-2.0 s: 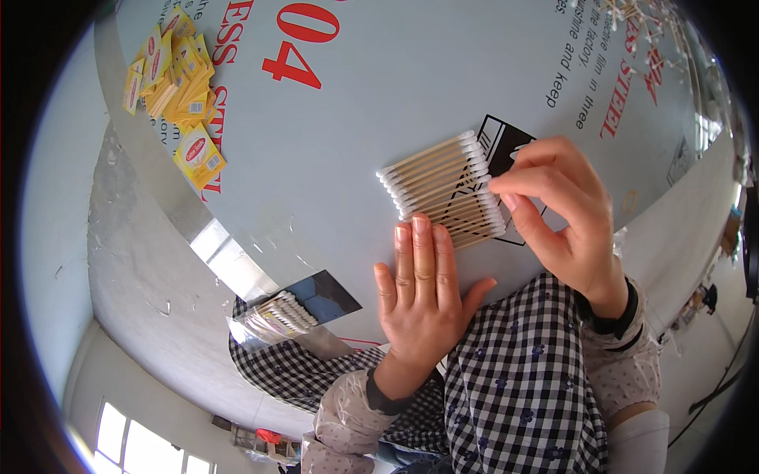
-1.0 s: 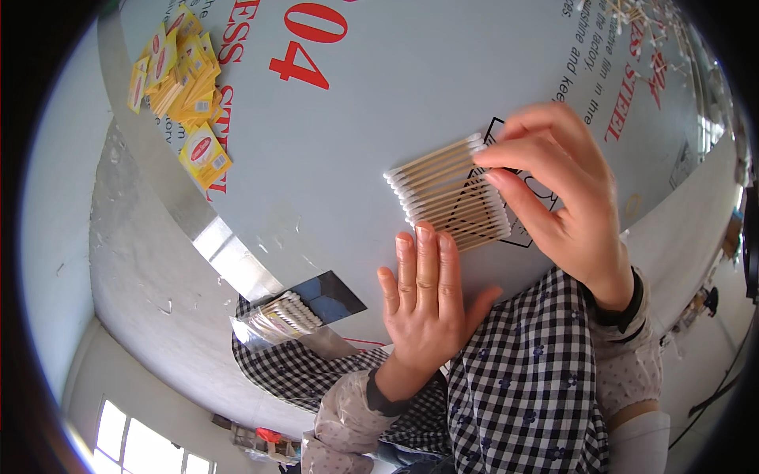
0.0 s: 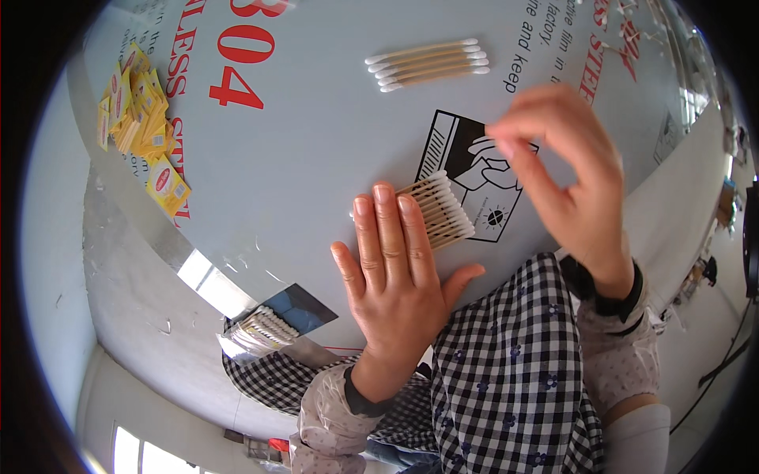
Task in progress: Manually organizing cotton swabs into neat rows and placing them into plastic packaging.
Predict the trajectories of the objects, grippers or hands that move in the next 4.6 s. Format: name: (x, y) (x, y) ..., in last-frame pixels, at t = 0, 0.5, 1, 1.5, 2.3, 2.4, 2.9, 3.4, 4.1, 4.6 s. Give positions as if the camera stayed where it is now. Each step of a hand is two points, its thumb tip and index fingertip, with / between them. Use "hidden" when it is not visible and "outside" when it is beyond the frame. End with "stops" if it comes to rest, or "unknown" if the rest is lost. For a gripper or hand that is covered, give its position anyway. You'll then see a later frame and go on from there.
single cotton swab: hidden hidden hidden hidden (523, 203) (587, 198) hidden hidden hidden hidden
single cotton swab: hidden hidden hidden hidden hidden hidden hidden (437, 98) (414, 190) (421, 180)
left hand: (483, 261)/(397, 194) (500, 244)/(405, 168) (501, 241)/(406, 166) unknown
right hand: (511, 137)/(501, 130) (521, 200)/(501, 190) (517, 192)/(507, 179) (503, 190)/(503, 180) (569, 199)/(572, 182) (614, 209)/(619, 193) (608, 147)/(608, 133) (506, 92)/(500, 81) (477, 165)/(471, 159) (469, 158)/(460, 152)

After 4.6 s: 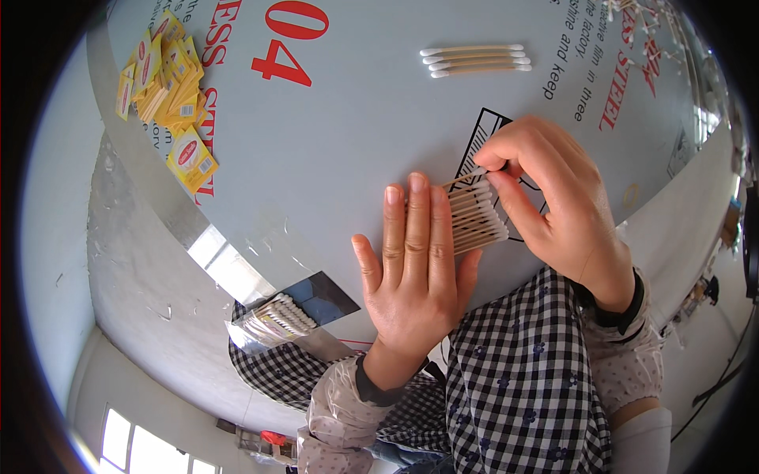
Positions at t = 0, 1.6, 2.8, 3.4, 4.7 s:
large row of cotton swabs: (453, 219) (450, 222) (462, 230) (464, 231) (457, 222)
single cotton swab: hidden hidden (431, 172) (495, 91) hidden
left hand: (471, 244)/(429, 187) (477, 243)/(411, 190) (472, 286)/(465, 258) (482, 264)/(450, 219) (489, 256)/(423, 196)
right hand: (498, 164)/(493, 158) (638, 233)/(634, 223) (477, 160)/(461, 138) (527, 86)/(533, 86) (637, 253)/(641, 245)

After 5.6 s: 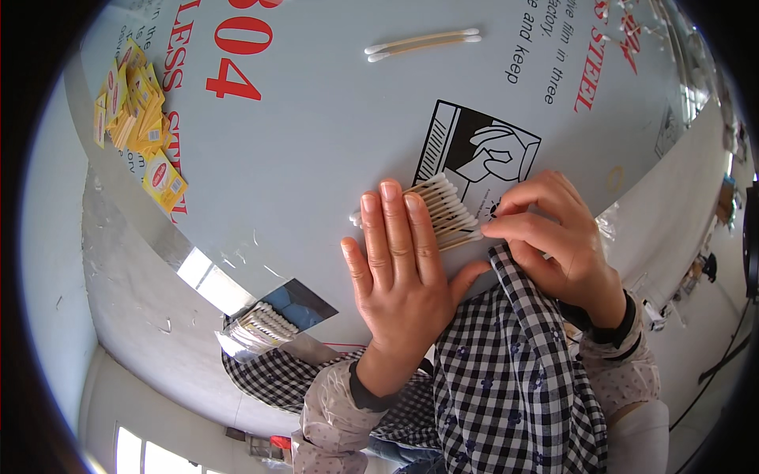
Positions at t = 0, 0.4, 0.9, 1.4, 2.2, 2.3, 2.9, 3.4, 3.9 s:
large row of cotton swabs: (421, 217) (423, 214) hidden hidden (432, 211) (432, 211) (423, 192) (412, 208) (423, 226)
right hand: (510, 232)/(493, 225) (505, 221)/(487, 214) (504, 216)/(483, 209) (505, 205)/(480, 192) (495, 188)/(469, 169) (496, 195)/(468, 170) (708, 358)/(735, 338) unknown

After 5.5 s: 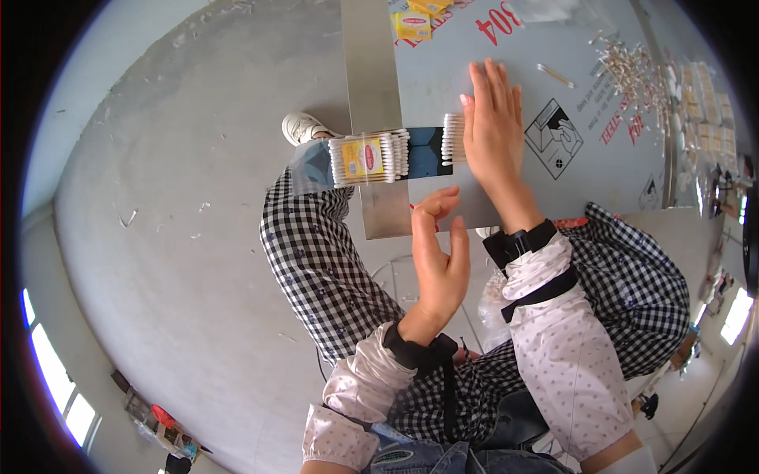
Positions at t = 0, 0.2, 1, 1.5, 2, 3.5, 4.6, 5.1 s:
large row of cotton swabs: (470, 139) (468, 135) (461, 144) (459, 146) (455, 146) (461, 145) (429, 157) hidden
plastic swab bag with yellow label: (352, 160) (352, 160) (352, 160) (352, 160) (359, 160) (371, 155) (397, 158) (400, 159)
left hand: (454, 220)/(452, 199) (451, 216)/(449, 194) (442, 172)/(435, 159) (437, 177)/(428, 162) (330, 144)/(321, 123) (360, 145)/(347, 128) (377, 109)/(373, 137) (380, 109)/(376, 138)
right hand: (466, 96)/(476, 66) (462, 92)/(471, 61) (456, 104)/(465, 73) (455, 104)/(463, 73) (459, 109)/(454, 72) (463, 107)/(457, 69) (445, 120)/(428, 75) (412, 121)/(395, 82)

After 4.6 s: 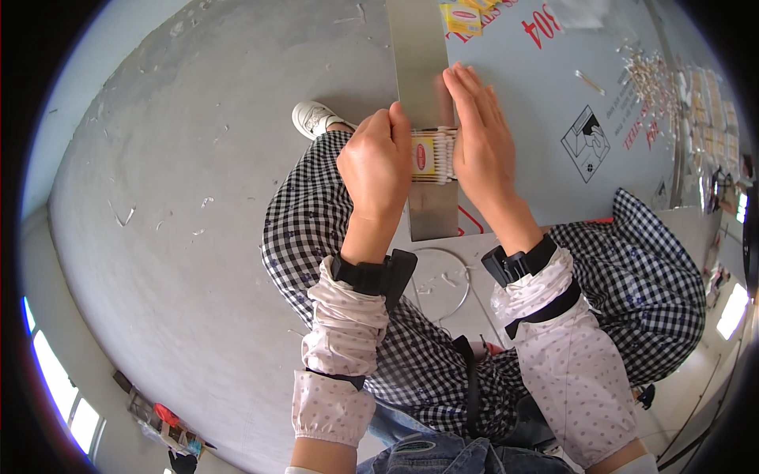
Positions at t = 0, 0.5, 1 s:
left hand: (398, 105)/(392, 133) (402, 105)/(395, 135) (375, 171)/(389, 134)
right hand: (467, 118)/(452, 71) (435, 118)/(420, 76) (535, 132)/(499, 102)

